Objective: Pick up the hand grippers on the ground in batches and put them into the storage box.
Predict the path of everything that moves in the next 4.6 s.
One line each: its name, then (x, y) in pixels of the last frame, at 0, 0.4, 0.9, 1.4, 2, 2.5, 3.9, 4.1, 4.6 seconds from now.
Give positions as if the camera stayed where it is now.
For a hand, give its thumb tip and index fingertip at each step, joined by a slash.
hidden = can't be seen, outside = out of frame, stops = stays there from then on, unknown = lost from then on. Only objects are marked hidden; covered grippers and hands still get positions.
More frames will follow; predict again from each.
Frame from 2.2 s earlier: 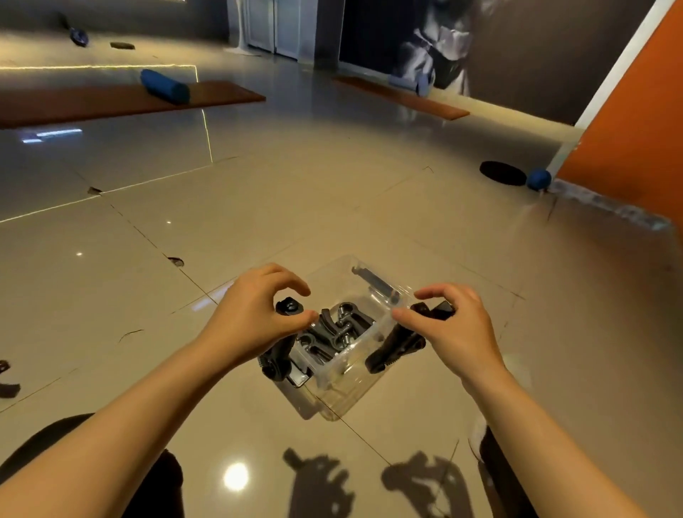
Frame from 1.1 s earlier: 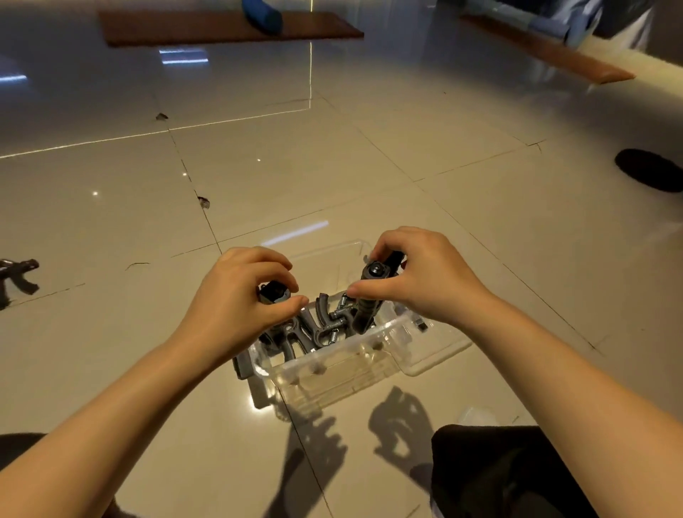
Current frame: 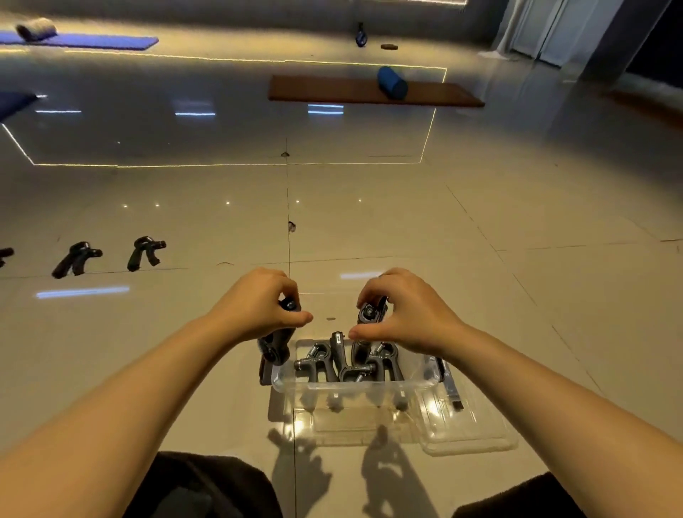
black hand gripper: (368, 326) (347, 325) (318, 358) (322, 365) (319, 364) (317, 359) stops
black hand gripper: (279, 329) (269, 302) (259, 329) (242, 357) (278, 323) (341, 316) (353, 338) (355, 340) (347, 353)
left hand: (317, 312)/(299, 305) (292, 299)/(283, 295) (272, 326)/(261, 323) (262, 355)/(247, 350) (304, 341)/(297, 332) (356, 342)/(350, 338) (315, 354)/(310, 350) stops
right hand: (346, 333)/(355, 305) (354, 352)/(328, 322) (338, 362)/(311, 372) (337, 380)/(304, 364) (324, 375)/(296, 381) (342, 302)/(338, 310) (365, 352)/(334, 352) (366, 346)/(349, 330) (351, 376)/(346, 352)

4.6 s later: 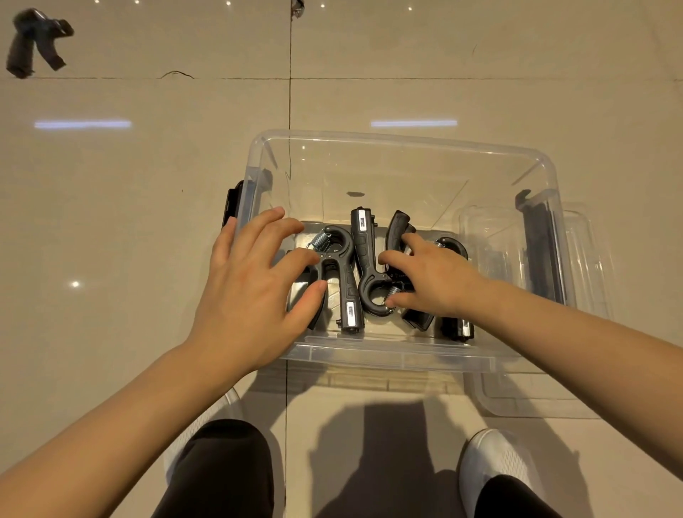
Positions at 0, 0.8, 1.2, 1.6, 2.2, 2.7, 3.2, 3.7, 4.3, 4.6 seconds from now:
left hand: (319, 282)/(311, 266) (316, 284)/(309, 248) unknown
right hand: (385, 301)/(380, 256) (447, 235)/(414, 225) unknown

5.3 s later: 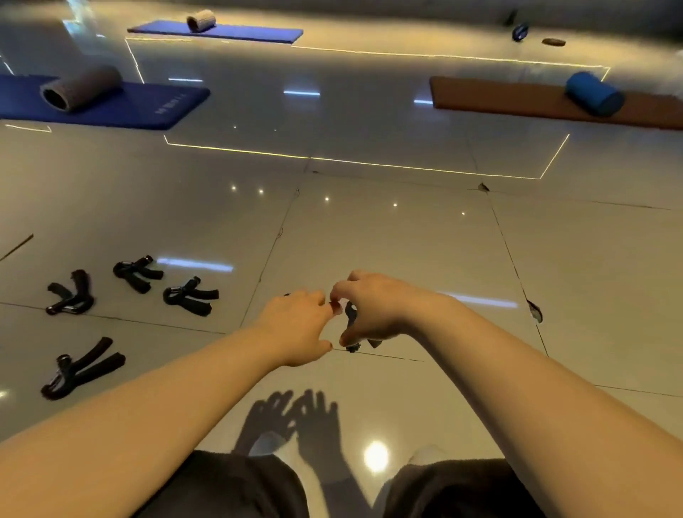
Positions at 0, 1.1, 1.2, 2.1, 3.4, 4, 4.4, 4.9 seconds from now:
black hand gripper: (356, 326) (365, 339) (366, 347) (368, 348) (359, 308) (354, 304) (383, 220) (442, 238)
black hand gripper: hidden (288, 325) (289, 333) (297, 330) (303, 319) (313, 307) (337, 224) (372, 287)
left hand: (339, 332)/(344, 294) (299, 370)/(301, 341) (299, 385)/(300, 353) (306, 357)/(322, 344) (315, 313)/(314, 303) (325, 298)/(325, 291) (355, 205)/(357, 194) (411, 263)/(408, 239)
right hand: (337, 338)/(328, 300) (371, 401)/(361, 362) (373, 405)/(363, 371) (362, 371)/(378, 338) (341, 309)/(349, 300) (340, 303)/(344, 286) (358, 211)/(368, 168) (407, 222)/(427, 147)

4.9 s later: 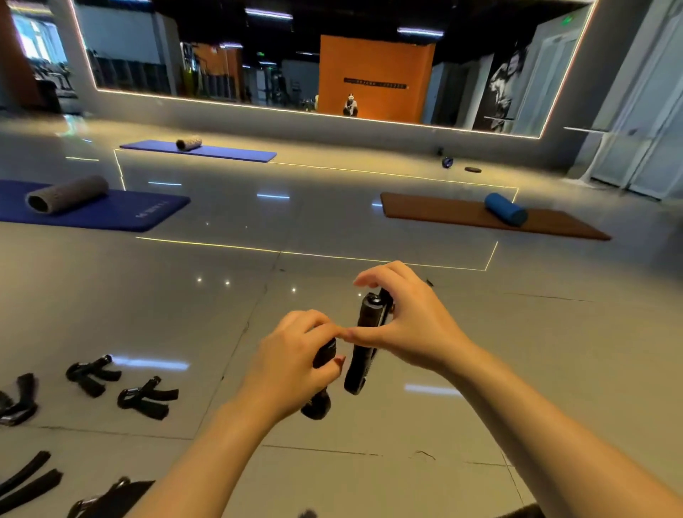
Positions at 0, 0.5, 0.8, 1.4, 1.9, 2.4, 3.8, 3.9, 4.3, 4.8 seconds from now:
black hand gripper: (368, 336) (418, 345) (482, 395) outside hidden hidden outside outside outside outside
black hand gripper: (320, 376) (345, 355) (390, 390) outside hidden hidden outside outside outside outside
left hand: (342, 357)/(343, 338) (364, 336)/(359, 321) (419, 374)/(397, 346) outside unknown
right hand: (336, 330)/(348, 281) (387, 335)/(397, 303) (444, 380)/(447, 345) outside outside unknown

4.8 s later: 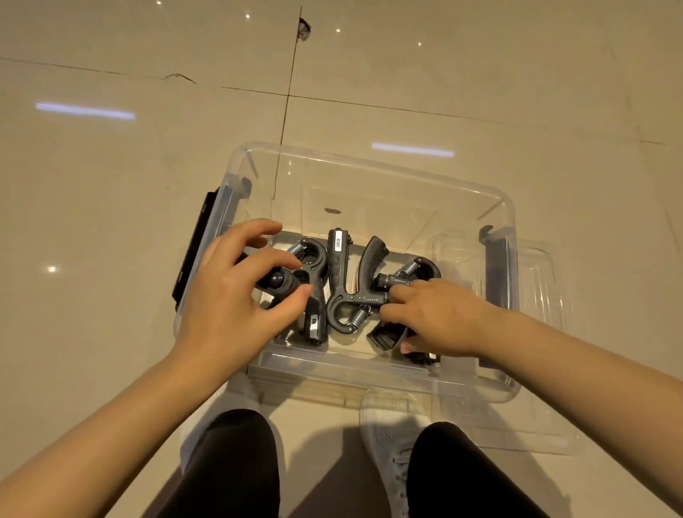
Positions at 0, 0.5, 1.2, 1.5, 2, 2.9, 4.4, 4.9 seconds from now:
black hand gripper: (411, 301) (409, 300) (417, 327) (417, 327) (417, 327) hidden hidden hidden
black hand gripper: (272, 281) (276, 282) (339, 269) (405, 262) (419, 280) (413, 295) stops
left hand: (309, 284)/(300, 267) (309, 283)/(299, 255) (376, 327)/(378, 307) (345, 300)/(335, 255) (289, 286)/(277, 233) (283, 283)/(277, 247) (275, 282)/(273, 253) (278, 281)/(278, 256)
right hand: (394, 344)/(376, 312) (395, 320)/(375, 316) (343, 282)/(361, 250) (415, 266)/(415, 245) (424, 301)/(424, 289) (398, 346)/(381, 322) (394, 336)/(371, 324) (424, 340)/(383, 323)

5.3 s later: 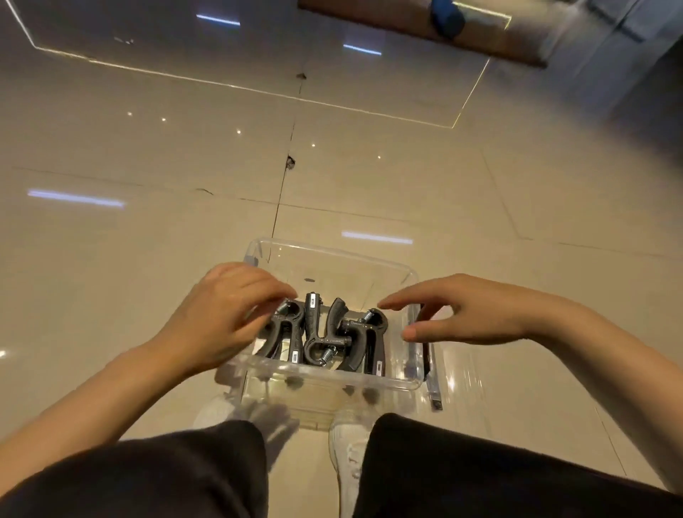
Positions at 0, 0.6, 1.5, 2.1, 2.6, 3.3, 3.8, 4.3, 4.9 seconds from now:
right hand: (397, 334)/(371, 300) (66, 373)/(95, 265) unknown

